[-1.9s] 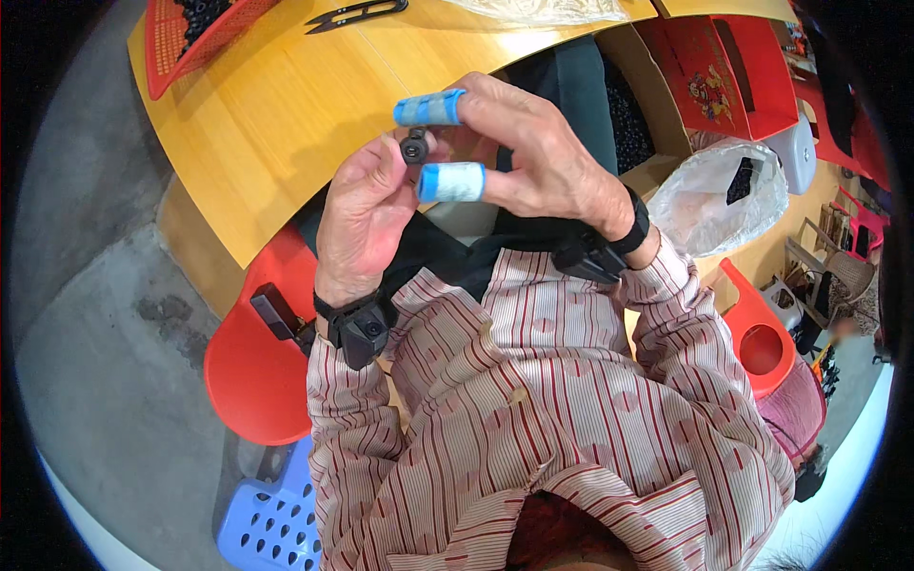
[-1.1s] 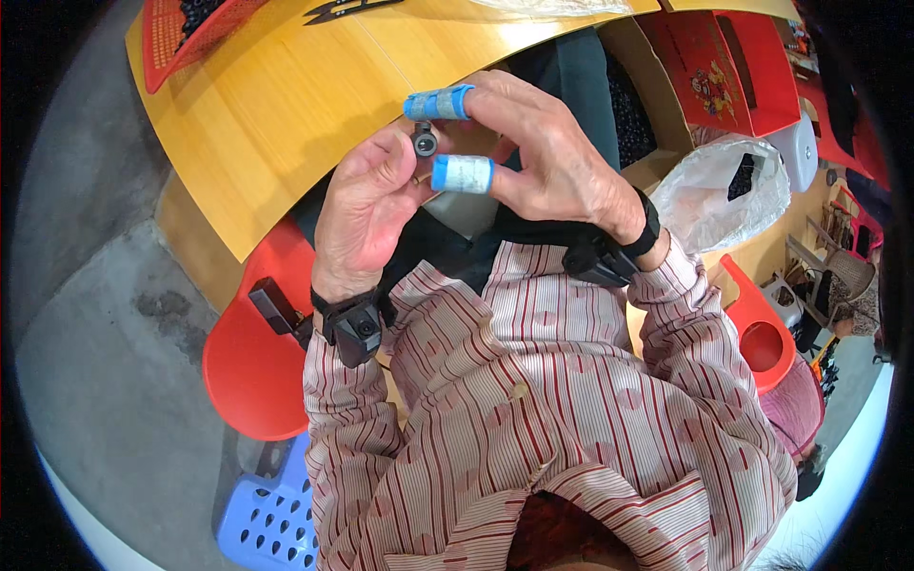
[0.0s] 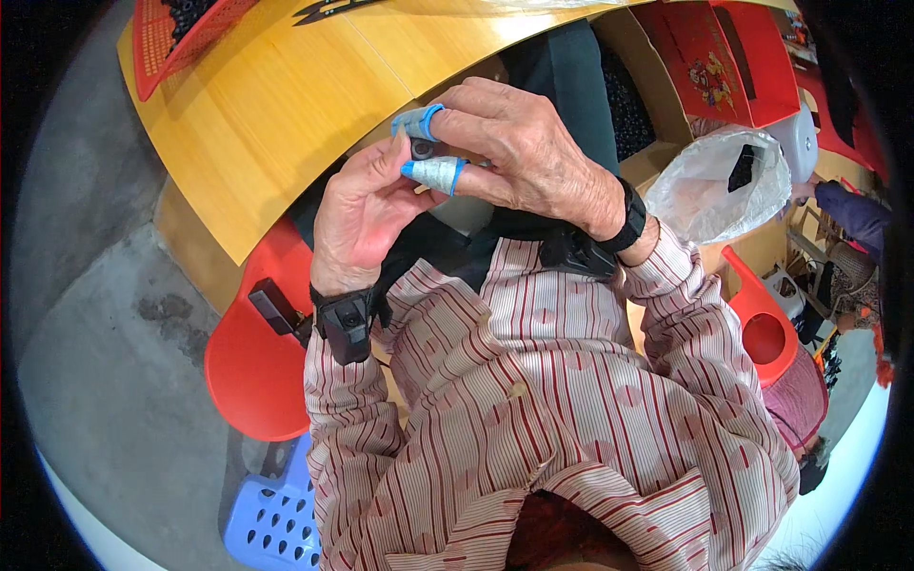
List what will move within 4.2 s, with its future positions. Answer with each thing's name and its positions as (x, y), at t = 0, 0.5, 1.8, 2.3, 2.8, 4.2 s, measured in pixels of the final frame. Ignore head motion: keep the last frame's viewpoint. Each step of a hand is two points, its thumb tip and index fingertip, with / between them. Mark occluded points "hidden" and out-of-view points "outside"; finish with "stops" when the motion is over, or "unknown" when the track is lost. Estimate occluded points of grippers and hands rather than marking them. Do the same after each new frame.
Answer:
black plastic socket piece: hidden hidden hidden outside (315, 46) (354, 67)
left hand: (391, 135)/(426, 136) (358, 130)/(380, 136) outside outside (313, 45)/(324, 32) (364, 72)/(356, 57)
right hand: (441, 171)/(432, 130) (604, 91)/(610, 64) (524, 104)/(529, 93) (516, 102)/(525, 91) (510, 105)/(519, 94) outside

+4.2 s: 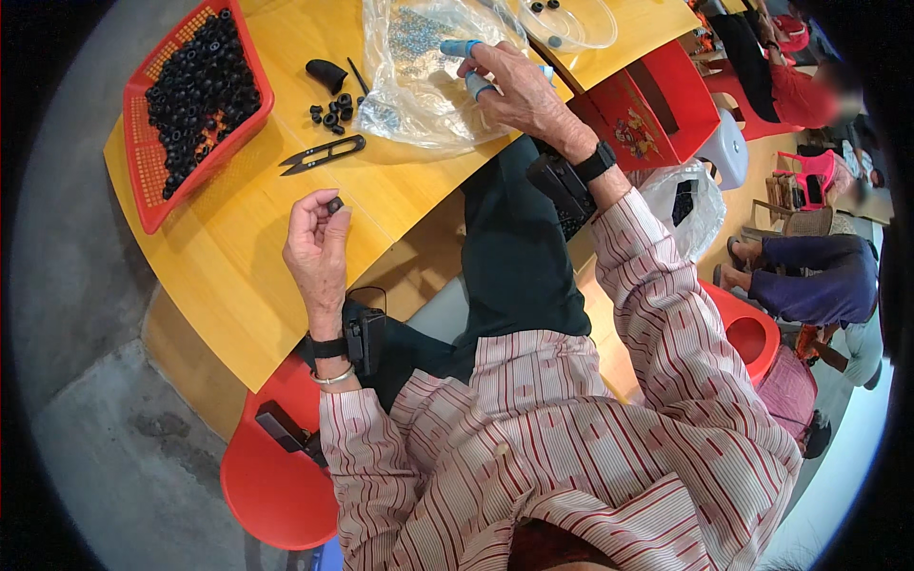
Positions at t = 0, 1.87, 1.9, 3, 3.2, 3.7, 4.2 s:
left hand: (343, 210)/(334, 196) (347, 208)/(334, 191) (348, 207)/(335, 190) (320, 214)/(323, 195) (332, 213)/(329, 195) (349, 211)/(338, 193) (327, 212)/(326, 192)
right hand: (484, 85)/(470, 69) (418, 105)/(405, 75) (409, 116)/(395, 84) (338, 188)/(321, 167) (339, 187)/(320, 165) (349, 185)/(330, 166) (341, 179)/(324, 156)

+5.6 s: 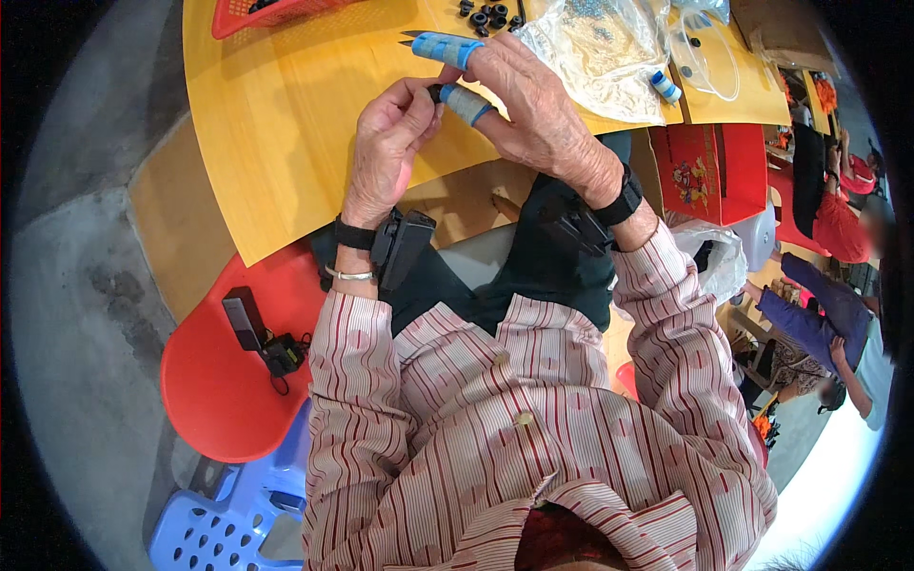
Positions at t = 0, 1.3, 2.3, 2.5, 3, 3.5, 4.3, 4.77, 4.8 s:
black plastic socket piece: (436, 93) (433, 95) (453, 108) (451, 105) (451, 101) (445, 98) (413, 84) (428, 90) (428, 91)
left hand: (424, 86)/(450, 82) (419, 90)/(443, 88) (449, 120)/(456, 107) (450, 116)/(460, 97) (455, 118)/(461, 96) (449, 110)/(454, 90) (422, 89)/(420, 71) (432, 95)/(431, 78) (432, 96)/(432, 79)
right hand: (468, 104)/(436, 55) (490, 123)/(465, 93) (487, 116)/(467, 93) (487, 91)/(481, 71) (505, 37)/(500, 17) (488, 30)/(478, 11) (451, 109)/(452, 84) (460, 113)/(458, 88) (462, 115)/(460, 91)

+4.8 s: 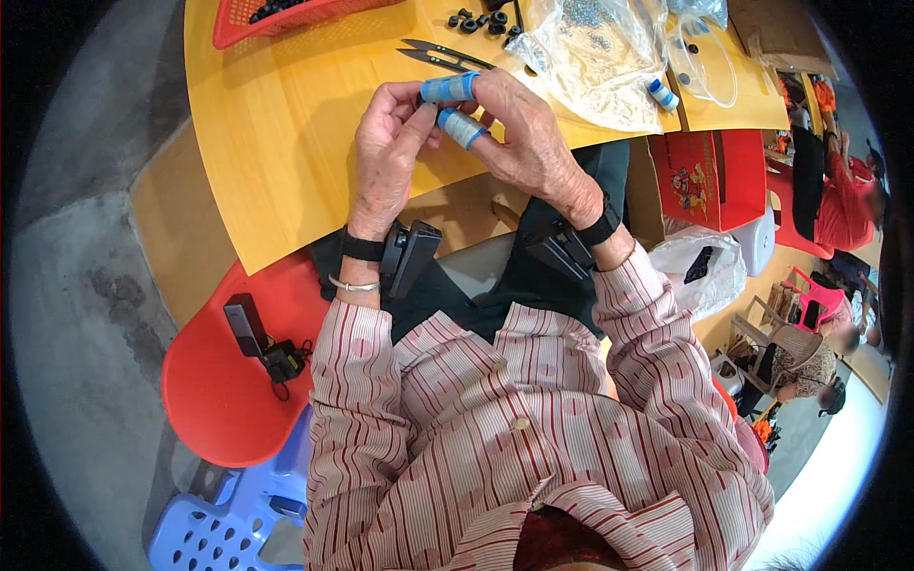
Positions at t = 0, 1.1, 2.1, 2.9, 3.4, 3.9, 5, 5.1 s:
black plastic socket piece: (426, 103) (445, 114) (454, 117) (457, 122) (453, 125) (455, 129) (471, 198) (476, 220)
left hand: (429, 108)/(429, 90) (456, 131)/(447, 106) (460, 132)/(456, 108) (460, 137)/(461, 108) (452, 131)/(458, 109) (451, 137)/(449, 120) (463, 203)/(466, 188) (470, 223)/(474, 210)
right hand: (459, 126)/(456, 103) (482, 111)/(473, 81) (481, 119)/(470, 94) (476, 125)/(473, 102) (466, 140)/(471, 106) (473, 135)/(473, 103) (501, 200)/(499, 170) (501, 217)/(501, 188)

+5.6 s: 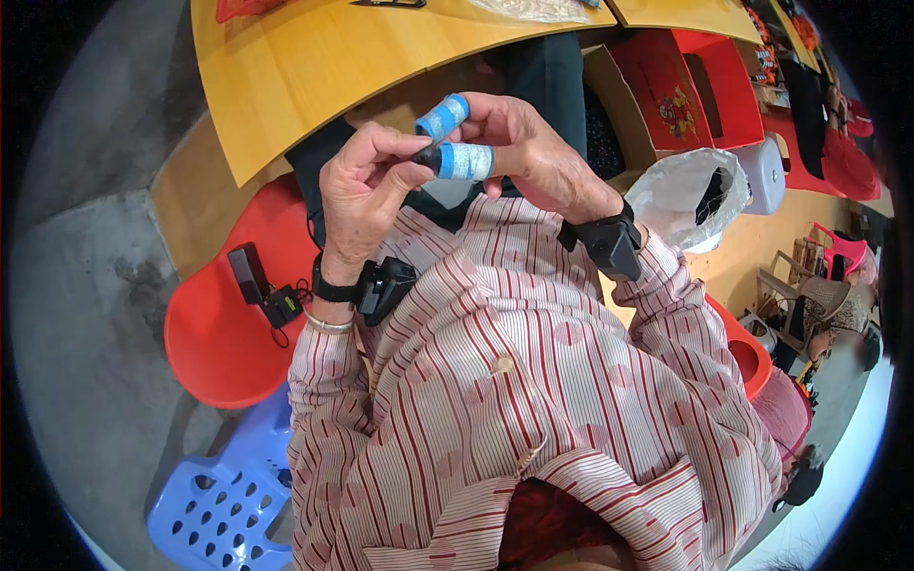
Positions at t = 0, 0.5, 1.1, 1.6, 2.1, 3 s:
black plastic socket piece: (428, 157) (454, 200) (460, 200) (449, 209) (447, 205) (445, 216)
left hand: (432, 168)/(422, 147) (457, 211)/(447, 189) (459, 210)/(455, 187) (452, 221)/(445, 198) (446, 220)/(441, 199) (443, 226)/(439, 206)
right hand: (451, 161)/(433, 136) (478, 199)/(456, 172) (477, 203)/(465, 181) (470, 212)/(449, 182) (468, 212)/(445, 182) (466, 219)/(447, 189)

